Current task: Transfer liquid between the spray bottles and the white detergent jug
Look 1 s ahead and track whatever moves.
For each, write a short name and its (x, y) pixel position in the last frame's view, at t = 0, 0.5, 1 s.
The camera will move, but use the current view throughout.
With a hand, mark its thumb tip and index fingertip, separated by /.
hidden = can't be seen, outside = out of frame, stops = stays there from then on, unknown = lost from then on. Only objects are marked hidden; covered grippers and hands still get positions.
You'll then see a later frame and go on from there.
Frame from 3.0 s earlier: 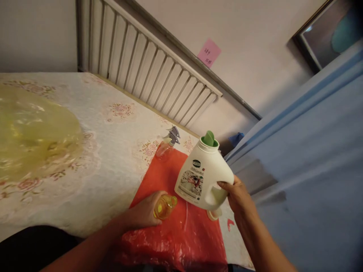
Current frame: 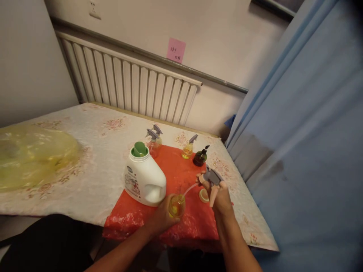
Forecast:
grey spray head with pink trigger: (211, 180) (185, 197) (184, 199)
right hand: (201, 179)/(202, 173) (183, 202)/(178, 194) (183, 204)/(179, 197)

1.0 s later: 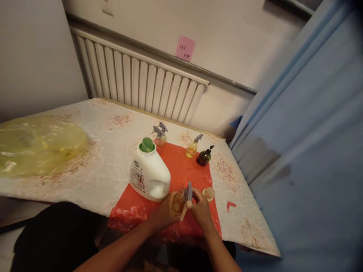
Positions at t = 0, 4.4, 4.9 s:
right hand: (187, 200)/(183, 193) (179, 206)/(185, 190) (177, 206)/(183, 196)

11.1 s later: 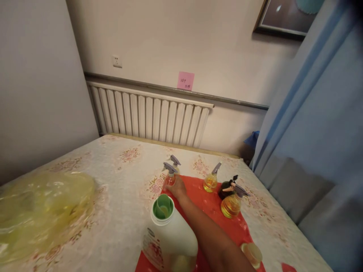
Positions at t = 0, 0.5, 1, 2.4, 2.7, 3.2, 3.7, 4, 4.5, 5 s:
pink translucent spray bottle: (169, 183) (176, 182) (220, 232) outside outside outside outside outside outside outside
grey spray head with green trigger: (169, 168) (182, 162) (231, 188) outside outside outside (259, 210) (205, 210) (201, 218) (201, 219)
right hand: (169, 178)/(171, 176) (176, 183)/(181, 175) (227, 237)/(226, 217) outside outside outside (264, 236)/(255, 219) (211, 218)/(212, 216) (208, 223)/(210, 218) outside

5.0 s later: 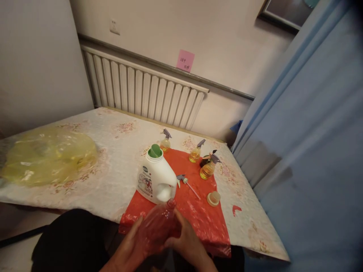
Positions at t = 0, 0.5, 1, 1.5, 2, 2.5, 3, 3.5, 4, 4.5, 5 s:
white detergent jug: (156, 178) (156, 178) (156, 178) (155, 179) (150, 162) (141, 146) (151, 149) (180, 179) (192, 194) (193, 197) (193, 197)
pink translucent spray bottle: (155, 228) (157, 224) (123, 196) (121, 159) (109, 159) (105, 157) (116, 159) (146, 182) (153, 188) stops
left hand: (150, 219)/(161, 209) (154, 246)/(157, 204) (128, 204)/(117, 185) (127, 162)/(116, 156) (118, 161)/(104, 157) (114, 160)/(99, 157) (122, 163)/(109, 157) (146, 193)/(144, 171) (148, 201)/(151, 178) (149, 199)/(154, 178) (149, 199)/(154, 179)
right hand: (166, 242)/(166, 208) (161, 241)/(160, 207) (173, 187)/(179, 175) (162, 185)/(165, 182) (155, 169)/(161, 169) (148, 153)/(153, 156) (161, 158)/(164, 158) (192, 177)/(197, 178) (199, 189)/(206, 190) stops

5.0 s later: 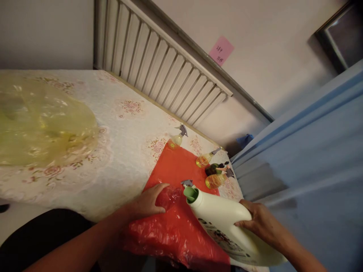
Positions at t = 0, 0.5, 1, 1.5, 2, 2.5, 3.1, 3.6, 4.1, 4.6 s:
white detergent jug: (231, 228) (232, 226) (232, 223) (232, 221) (233, 220) (232, 218) (232, 217) stops
right hand: (235, 220)/(238, 218) (234, 219)/(238, 216) (235, 216)/(239, 213) (237, 215)/(239, 212) (238, 214)/(239, 211) (238, 213)/(240, 211) (237, 212)/(239, 208) (237, 211)/(240, 207) stops

